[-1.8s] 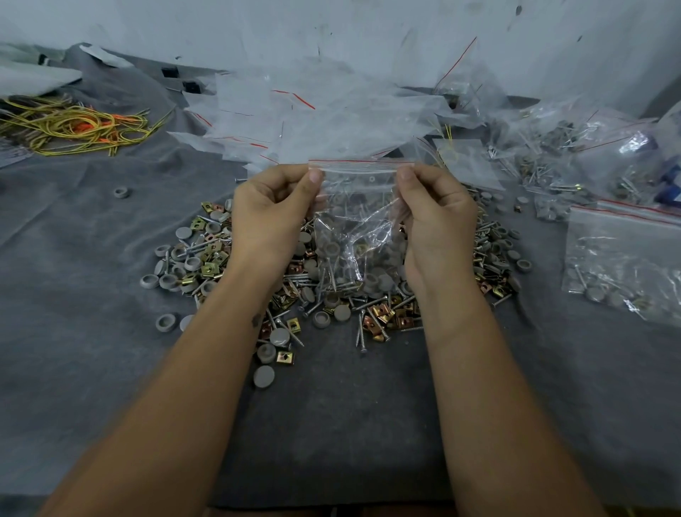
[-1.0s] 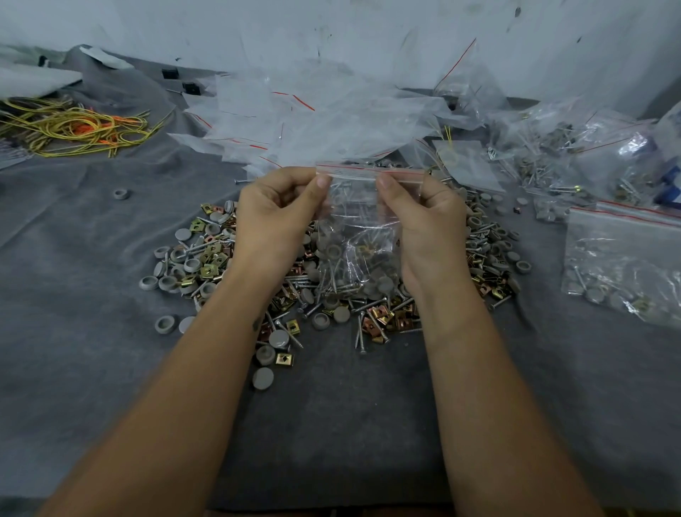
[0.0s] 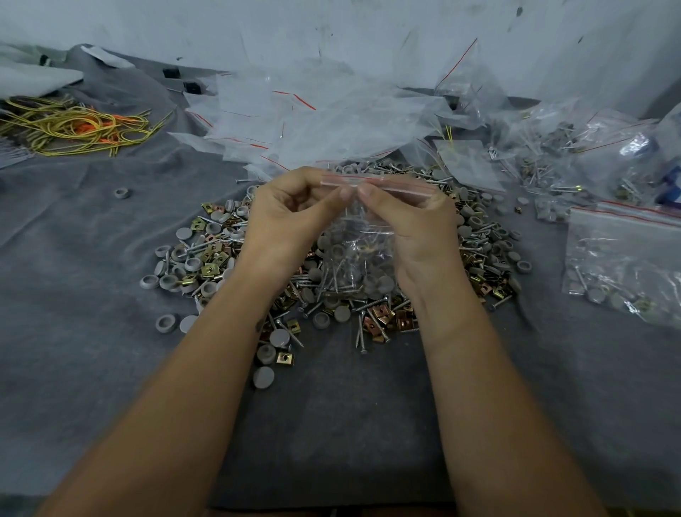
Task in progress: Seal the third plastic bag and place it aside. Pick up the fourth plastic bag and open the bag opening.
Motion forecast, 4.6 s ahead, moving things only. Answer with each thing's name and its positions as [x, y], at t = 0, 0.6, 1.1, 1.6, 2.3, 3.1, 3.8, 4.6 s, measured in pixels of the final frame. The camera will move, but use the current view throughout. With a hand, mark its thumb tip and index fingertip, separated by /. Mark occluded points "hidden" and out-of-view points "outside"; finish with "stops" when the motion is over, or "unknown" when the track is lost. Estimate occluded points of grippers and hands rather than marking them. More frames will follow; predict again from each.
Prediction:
clear zip bag filled with hardware: [359, 239] [355, 240] [359, 234] [358, 229] [355, 238] [324, 219] [376, 181] outside
left hand: [351, 193]/[349, 186] [355, 196]/[350, 186] [340, 186]/[337, 187] [318, 180]/[325, 190] [350, 187]/[334, 199] [312, 174]/[314, 182] [341, 137]/[370, 135] [541, 265]/[551, 228]
right hand: [357, 190]/[368, 180] [362, 190]/[357, 184] [372, 184]/[373, 176] [391, 170]/[376, 173] [361, 189]/[361, 181] [369, 181]/[394, 150] [398, 165]/[390, 170] [594, 201]/outside

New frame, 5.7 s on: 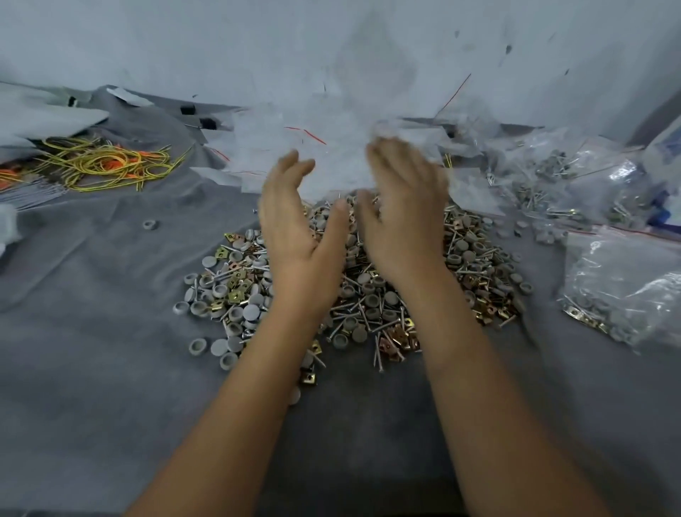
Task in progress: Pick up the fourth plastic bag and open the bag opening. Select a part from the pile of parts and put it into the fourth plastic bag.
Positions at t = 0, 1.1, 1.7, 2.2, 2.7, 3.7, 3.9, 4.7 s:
clear zip bag with red strip: hidden [338, 221] [295, 204] [308, 208] [307, 222] [324, 232] [327, 231] [287, 223]
grey plastic cap: hidden hidden hidden [344, 253] [329, 251] hidden hidden hidden
left hand: [336, 199]/[314, 162] [330, 240]/[325, 207] [261, 208]/[266, 193] [275, 209]/[280, 193] [314, 238]/[314, 219] [334, 226]/[332, 237] [335, 245]/[335, 244] [266, 228]/[261, 229]
right hand: [360, 187]/[373, 137] [364, 243]/[348, 225] [355, 246]/[344, 231] [347, 250]/[345, 245] [330, 258]/[330, 250] [339, 255]/[340, 244] [342, 254]/[337, 241] [369, 238]/[350, 225]

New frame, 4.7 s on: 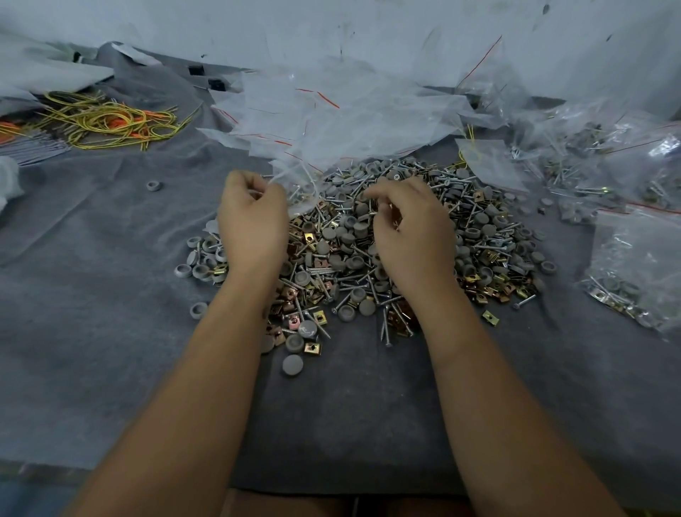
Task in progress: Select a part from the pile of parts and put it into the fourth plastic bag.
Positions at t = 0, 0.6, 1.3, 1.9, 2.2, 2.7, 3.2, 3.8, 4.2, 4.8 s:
clear zip bag with red strip: [295, 185] [321, 201] [317, 193] [336, 181] [331, 191] [315, 185] [316, 190] [319, 186] [337, 184] [311, 188]
grey plastic cap: hidden hidden hidden hidden hidden [348, 229] [346, 233] [350, 206] hidden hidden
left hand: [273, 189]/[267, 190] [331, 203]/[320, 212] [339, 199]/[335, 211] [357, 205]/[357, 213] [319, 187]/[315, 202] [306, 188]/[306, 203] [311, 191]/[311, 206] [335, 200]/[336, 204] [358, 217]/[362, 206] [310, 199]/[312, 186]
right hand: [383, 205]/[363, 191] [351, 220]/[352, 221] [354, 217]/[354, 209] [357, 210]/[353, 201] [367, 192]/[355, 173] [367, 220]/[355, 201] [352, 231]/[347, 219] [356, 208]/[352, 198] [356, 224]/[352, 205] [374, 219]/[361, 194]

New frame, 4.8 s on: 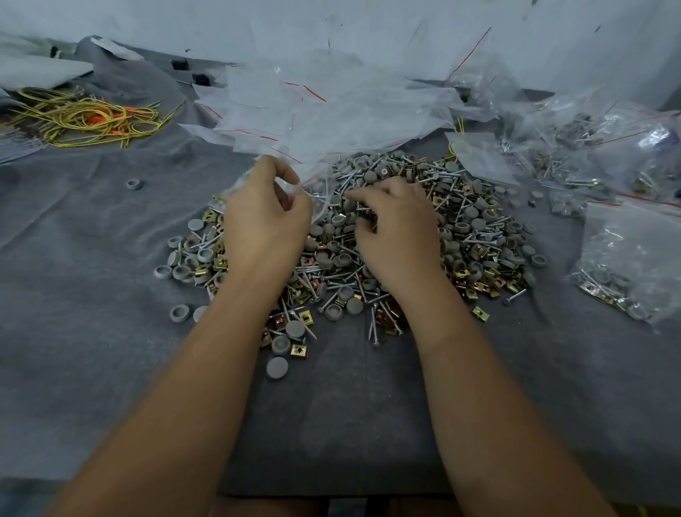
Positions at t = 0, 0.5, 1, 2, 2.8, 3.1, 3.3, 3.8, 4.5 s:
clear zip bag with red strip: [295, 183] [298, 184] [309, 179] [273, 160] [297, 183] [299, 179] [301, 177] [309, 171] [297, 164]
left hand: [295, 195]/[296, 182] [309, 191]/[306, 189] [327, 189]/[325, 193] [259, 162]/[256, 158] [312, 196]/[314, 197] [316, 187]/[317, 196] [320, 190]/[320, 197] [331, 195]/[337, 194] [287, 171]/[289, 157]
right hand: [361, 214]/[348, 189] [346, 224]/[346, 216] [342, 204]/[342, 196] [356, 220]/[351, 204] [343, 228]/[338, 222] [337, 225]/[335, 225] [342, 224]/[342, 218] [350, 204]/[347, 198] [367, 186]/[356, 171]

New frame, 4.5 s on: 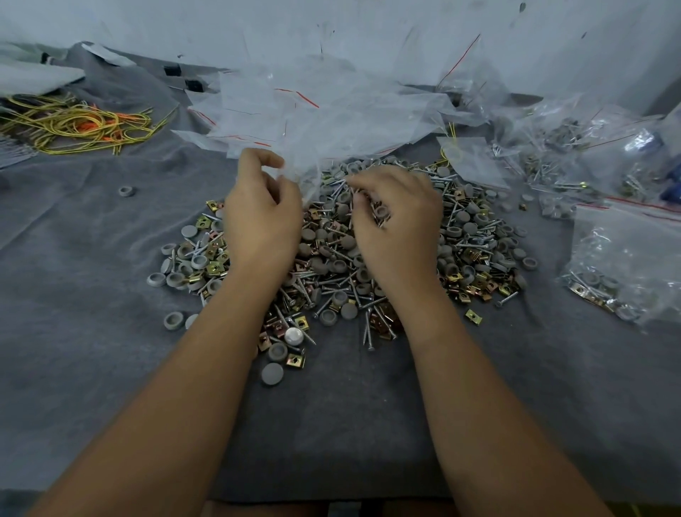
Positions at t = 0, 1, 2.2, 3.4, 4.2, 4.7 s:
clear zip bag with red strip: [291, 171] [291, 183] [308, 176] [303, 188] stops
silver screw: hidden hidden hidden hidden [369, 219] [352, 197]
left hand: [280, 178]/[282, 164] [294, 191]/[301, 185] [335, 194]/[351, 185] [299, 185]/[315, 177] [304, 188]/[319, 182] [308, 185]/[321, 179]
right hand: [359, 193]/[349, 178] [350, 219]/[362, 218] [346, 198]/[344, 189] [375, 217]/[374, 194] [376, 217]/[382, 215] [362, 197]/[356, 196]

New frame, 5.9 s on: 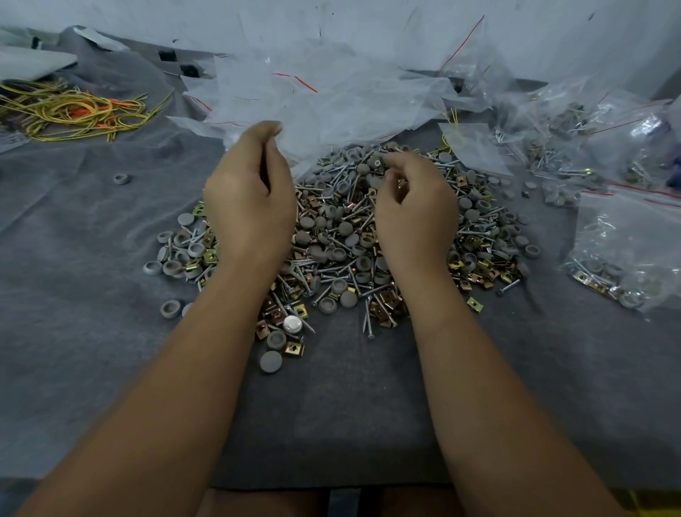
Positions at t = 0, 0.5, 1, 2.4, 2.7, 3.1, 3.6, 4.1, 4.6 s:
clear zip bag with red strip: [279, 151] [303, 177] [303, 177] [311, 166] [307, 166] [298, 167] [301, 172] stops
silver screw: hidden hidden hidden hidden hidden hidden [354, 214] [358, 207] [364, 162]
left hand: [263, 137]/[271, 122] [305, 181]/[320, 178] [303, 180]/[318, 178] [338, 187]/[353, 178] [316, 177]/[330, 167] [283, 174]/[304, 165] [292, 175]/[311, 169] stops
right hand: [392, 170]/[383, 153] [369, 210]/[357, 189] [360, 206]/[355, 207] [341, 199]/[343, 190] [338, 186]/[334, 176] [397, 193]/[382, 170] [360, 213]/[356, 210] [365, 203]/[362, 201] [375, 170]/[373, 170]

